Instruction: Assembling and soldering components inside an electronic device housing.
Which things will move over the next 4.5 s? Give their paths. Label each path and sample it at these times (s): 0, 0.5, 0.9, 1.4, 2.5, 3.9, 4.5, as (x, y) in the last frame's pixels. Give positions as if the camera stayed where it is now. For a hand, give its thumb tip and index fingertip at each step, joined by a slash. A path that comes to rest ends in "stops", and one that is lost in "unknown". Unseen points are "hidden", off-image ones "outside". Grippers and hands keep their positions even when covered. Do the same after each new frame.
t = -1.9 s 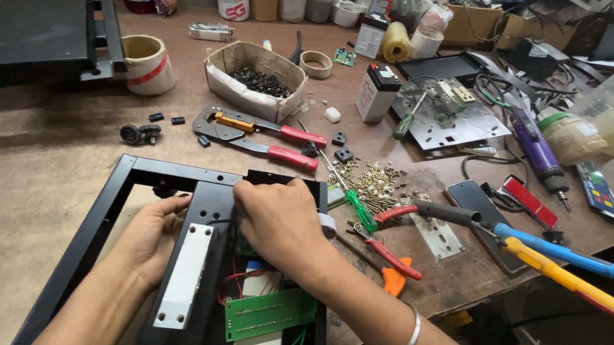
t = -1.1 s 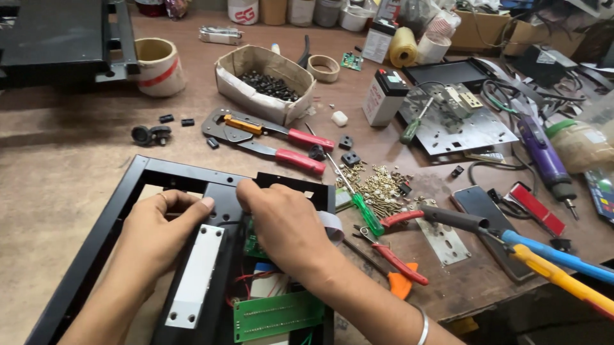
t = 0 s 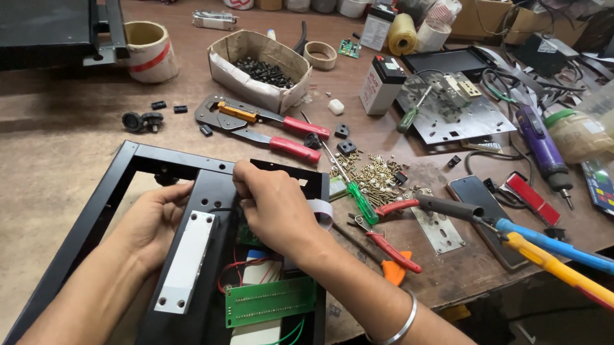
grey ribbon cable: (321, 211) (320, 214) (317, 211) (313, 203) (300, 195) (298, 212) (299, 213)
left hand: (193, 184)/(202, 190) (189, 185)/(206, 192) (188, 188)/(181, 192) (184, 190)/(192, 200) (187, 191)/(186, 193) (185, 189)/(184, 188) (181, 204)/(193, 187)
right hand: (245, 200)/(246, 187) (241, 204)/(248, 182) (241, 200)/(245, 175) (240, 197)/(249, 174) (240, 198)/(249, 185) (243, 203)/(253, 193) (244, 201)/(260, 187)

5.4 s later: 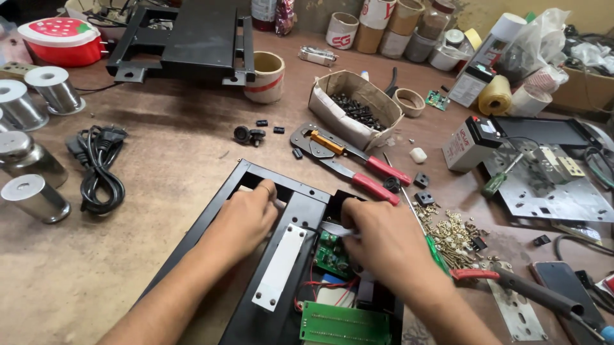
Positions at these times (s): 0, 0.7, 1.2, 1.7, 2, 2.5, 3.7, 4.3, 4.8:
black metal device housing: (280, 273) (280, 273) (280, 273) (280, 273) (280, 273) (290, 281) (236, 242) (223, 251) (244, 258)
grey ribbon cable: (336, 229) (262, 191) (247, 191) (213, 180) (193, 174) (310, 146) stops
small black rocker switch: (478, 243) (478, 243) (478, 243) (478, 243) (478, 243) hidden (398, 303) (330, 307) (326, 304)
left hand: (268, 205)/(268, 193) (207, 144)/(220, 140) (201, 162)/(197, 159) (132, 141)/(123, 143) (106, 155)/(117, 157) (399, 319)/(389, 282) outside/(325, 288) outside/(315, 315) outside/(309, 317)
right hand: (347, 236)/(349, 212) (351, 256)/(379, 212) (344, 251)/(346, 224) (331, 256)/(336, 234) (388, 235)/(390, 225) (484, 225)/(478, 221) (413, 321)/(399, 290) (344, 317)/(338, 309) (340, 322)/(334, 307)

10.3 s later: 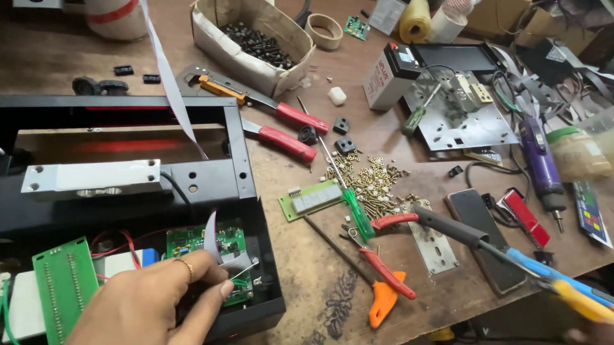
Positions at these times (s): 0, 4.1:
yellow soldering iron: (587, 307) (520, 331)
thin solder wire: (244, 271) (223, 266)
left hand: (232, 290)/(228, 284) (210, 283)/(200, 274)
right hand: (545, 344)/(532, 337) outside/(561, 342)

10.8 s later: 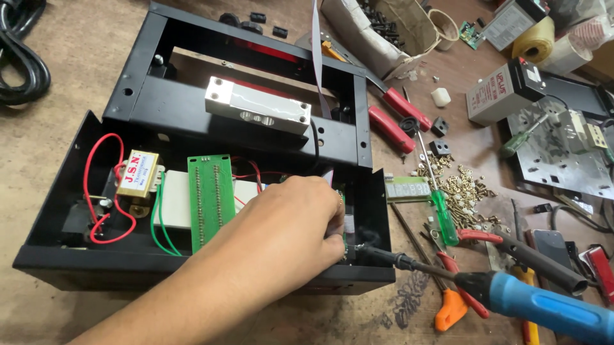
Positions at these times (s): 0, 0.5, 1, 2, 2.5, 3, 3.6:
blue soldering iron: hidden hidden (510, 137) (451, 104) (446, 103) (442, 104) (439, 101)
left hand: (328, 238)/(323, 236) (335, 239)/(328, 239) (328, 236)/(326, 237) (334, 242)/(327, 233) (333, 241)/(324, 235) (341, 248)/(327, 238) (336, 243)/(323, 235)

